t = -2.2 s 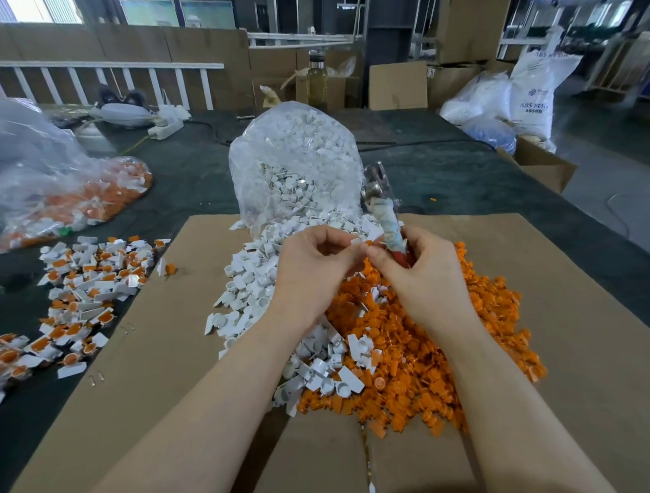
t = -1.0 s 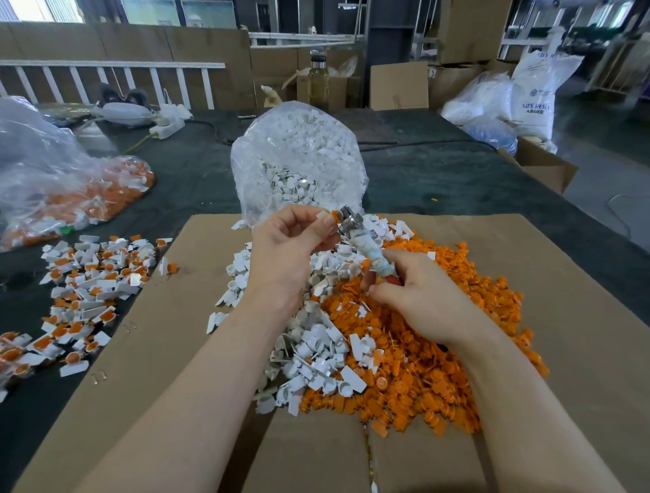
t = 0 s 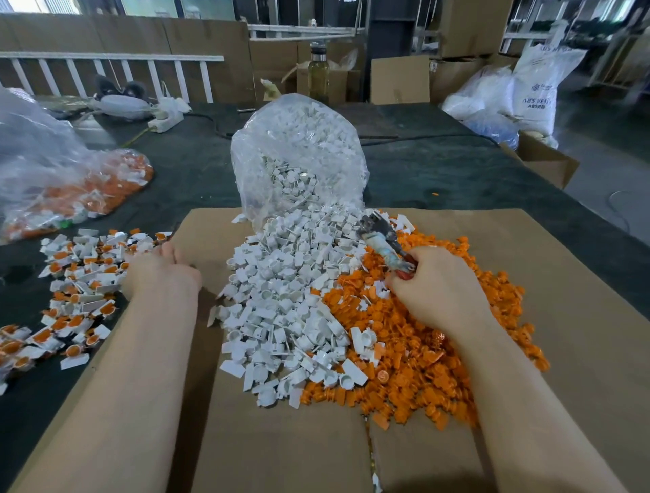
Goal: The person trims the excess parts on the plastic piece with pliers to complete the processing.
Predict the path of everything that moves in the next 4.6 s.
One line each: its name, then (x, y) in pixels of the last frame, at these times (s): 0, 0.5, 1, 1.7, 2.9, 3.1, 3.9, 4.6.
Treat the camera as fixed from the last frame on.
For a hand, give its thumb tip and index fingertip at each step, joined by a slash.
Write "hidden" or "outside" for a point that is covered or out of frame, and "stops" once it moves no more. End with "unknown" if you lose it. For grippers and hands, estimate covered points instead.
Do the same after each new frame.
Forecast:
metal pliers with taped handle: (385, 245) (365, 255) (384, 226) (390, 212) (397, 202) (392, 203) (387, 208) (375, 236)
small white plastic piece: hidden hidden hidden (332, 234) (364, 231) (366, 231) (355, 230) (334, 212)
small orange plastic part: hidden hidden hidden hidden (378, 234) (378, 235) (367, 233) (344, 210)
left hand: (193, 289)/(189, 274) (305, 267)/(309, 264) (315, 268)/(324, 268) (331, 240)/(332, 235) (367, 237)/(368, 230) (371, 232)/(373, 228) (362, 231)/(358, 229) (341, 217)/(339, 211)
right hand: (386, 267)/(402, 278) (363, 280)/(383, 289) (376, 254)/(386, 262) (378, 246)/(381, 242) (382, 234)/(391, 236) (379, 235)/(387, 234) (374, 251)/(375, 249) (370, 281)/(370, 273)

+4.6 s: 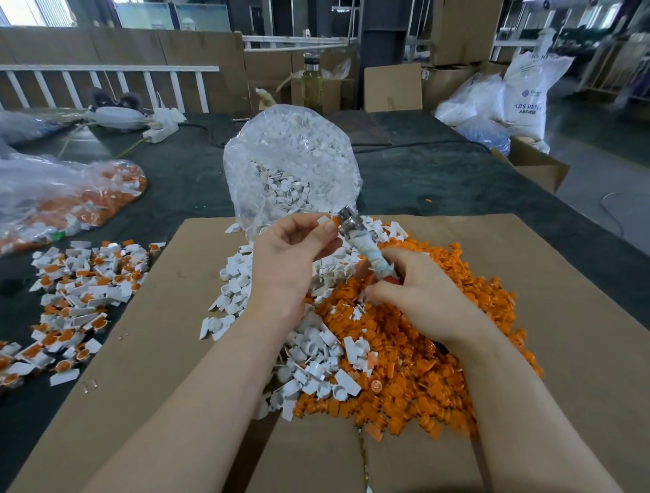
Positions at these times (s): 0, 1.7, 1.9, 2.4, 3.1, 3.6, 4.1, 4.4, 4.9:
metal pliers with taped handle: (367, 245) (391, 252) (384, 257) (392, 238) (389, 216) (391, 213) (396, 210) (395, 210) (385, 215)
small white plastic piece: hidden hidden hidden hidden hidden (349, 237) (362, 233) (364, 235) (361, 240)
left hand: (333, 226)/(330, 221) (262, 226)/(258, 221) (289, 268)/(296, 254) (294, 260)/(294, 259) (343, 237)/(344, 240) (357, 247)/(351, 241) (367, 237)/(366, 227) (369, 239)/(369, 228) (366, 244)/(370, 234)
right hand: (362, 290)/(363, 282) (397, 269)/(409, 278) (393, 274)/(403, 273) (388, 261)/(399, 257) (370, 246)/(377, 245) (370, 243)/(378, 243) (372, 237)/(385, 239) (369, 240)/(383, 237) (369, 244)/(373, 242)

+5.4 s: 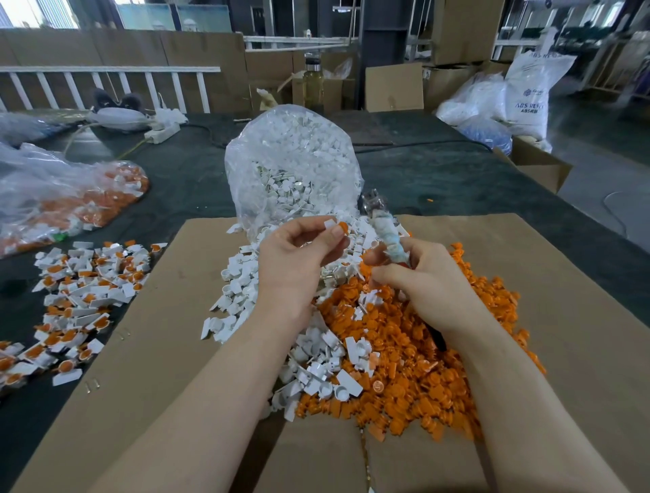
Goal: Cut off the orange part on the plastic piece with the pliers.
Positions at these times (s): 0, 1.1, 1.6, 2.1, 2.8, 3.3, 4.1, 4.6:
metal pliers with taped handle: (386, 228) (362, 249) (394, 245) (396, 260) (398, 243) (406, 225) (349, 258) (393, 219)
small white plastic piece: (331, 225) (323, 220) (180, 254) hidden hidden hidden hidden hidden
small orange plastic part: (343, 227) (335, 222) (171, 252) hidden hidden hidden hidden hidden
small white plastic piece: hidden hidden hidden hidden (315, 247) (340, 243) (280, 217) (347, 241)
left hand: (338, 232)/(335, 223) (336, 228)/(333, 221) (185, 255)/(192, 243) (270, 218)/(266, 220) (319, 244)/(314, 231) (350, 246)/(340, 238) (290, 215)/(282, 214) (348, 240)/(347, 243)
right hand: (371, 272)/(367, 262) (366, 288)/(353, 290) (391, 267)/(401, 275) (404, 280)/(418, 278) (390, 265)/(410, 264) (384, 250)/(405, 253) (357, 280)/(360, 273) (371, 248)/(369, 238)

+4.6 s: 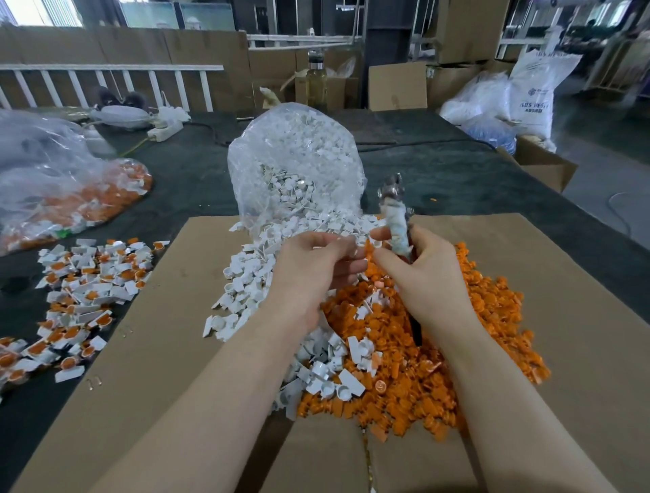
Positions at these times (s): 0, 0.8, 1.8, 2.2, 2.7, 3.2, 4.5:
metal pliers with taped handle: (397, 219) (389, 217) (404, 212) (401, 213) (396, 215) (385, 224) (396, 220)
small white plastic piece: (350, 240) (359, 245) (363, 236) (368, 239) (367, 242) (365, 245) (359, 236)
left hand: (352, 239)/(351, 242) (359, 243)/(357, 243) (368, 243)/(363, 237) (371, 240)/(375, 237) (368, 243)/(372, 242) (372, 242)/(368, 245) (368, 235)/(363, 235)
right hand: (375, 247)/(373, 237) (364, 246)/(370, 238) (378, 238)/(387, 231) (379, 243)/(386, 237) (378, 246)/(382, 238) (382, 261)/(376, 236) (373, 238)/(384, 249)

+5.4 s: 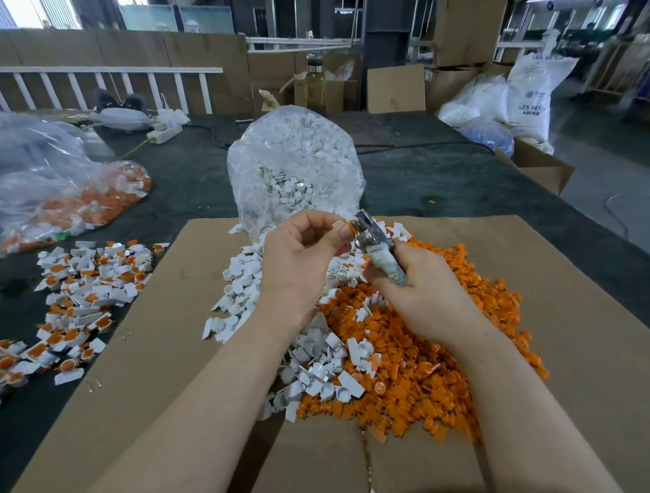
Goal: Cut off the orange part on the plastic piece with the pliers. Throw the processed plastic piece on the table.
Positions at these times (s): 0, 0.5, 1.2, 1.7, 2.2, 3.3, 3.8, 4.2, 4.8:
metal pliers with taped handle: (379, 247) (381, 240) (400, 257) (391, 270) (400, 261) (409, 237) (409, 221) (394, 227) (412, 219)
small white plastic piece: (339, 225) (311, 210) hidden hidden hidden hidden hidden hidden hidden
small orange plastic part: (350, 225) (319, 208) hidden hidden hidden hidden hidden hidden hidden
left hand: (346, 231)/(347, 226) (316, 218)/(315, 215) (216, 220)/(212, 212) (315, 277)/(315, 269) (313, 272)/(314, 270) (329, 235)/(332, 246) (348, 250)/(350, 255) (363, 265)/(368, 253) (371, 257)/(361, 251)
right hand: (365, 269)/(375, 276) (373, 262)/(385, 263) (401, 277)/(416, 275) (387, 288)/(404, 282) (387, 282)/(414, 282) (391, 259)/(399, 258) (380, 243)/(386, 235) (372, 246)/(375, 237) (385, 239)/(392, 232)

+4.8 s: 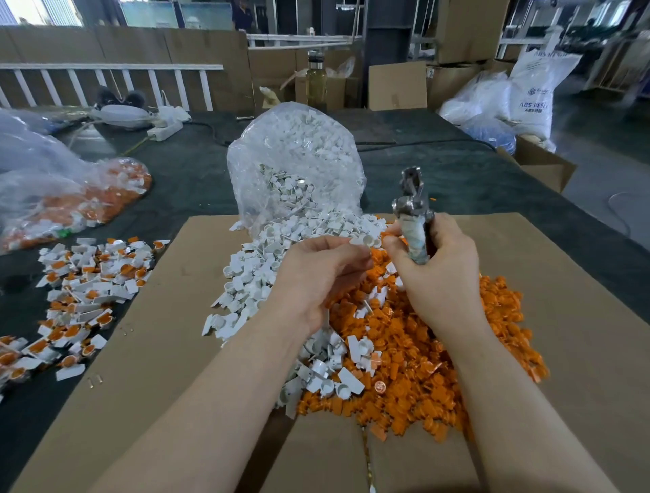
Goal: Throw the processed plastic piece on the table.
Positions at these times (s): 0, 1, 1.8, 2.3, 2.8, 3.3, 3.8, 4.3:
metal pliers with taped handle: (413, 215) (403, 218) (402, 221) (403, 220) (387, 244) stops
small white plastic piece: hidden (367, 238) (353, 234) (363, 235) (347, 224) (346, 225) (320, 210) hidden
small orange plastic part: (384, 236) (379, 234) (364, 235) (373, 236) (359, 226) (357, 228) (328, 208) hidden
left hand: (372, 254)/(362, 248) (381, 244)/(370, 246) (362, 233)/(353, 240) (370, 234)/(365, 242) (353, 229)/(350, 231) (355, 232)/(350, 232) (328, 215)/(324, 217) (162, 277)/(172, 253)
right hand: (387, 235)/(394, 228) (382, 238)/(389, 241) (376, 238)/(385, 245) (377, 237)/(385, 247) (367, 272)/(379, 271) (371, 273)/(376, 277) (376, 269)/(393, 275) (382, 269)/(395, 267)

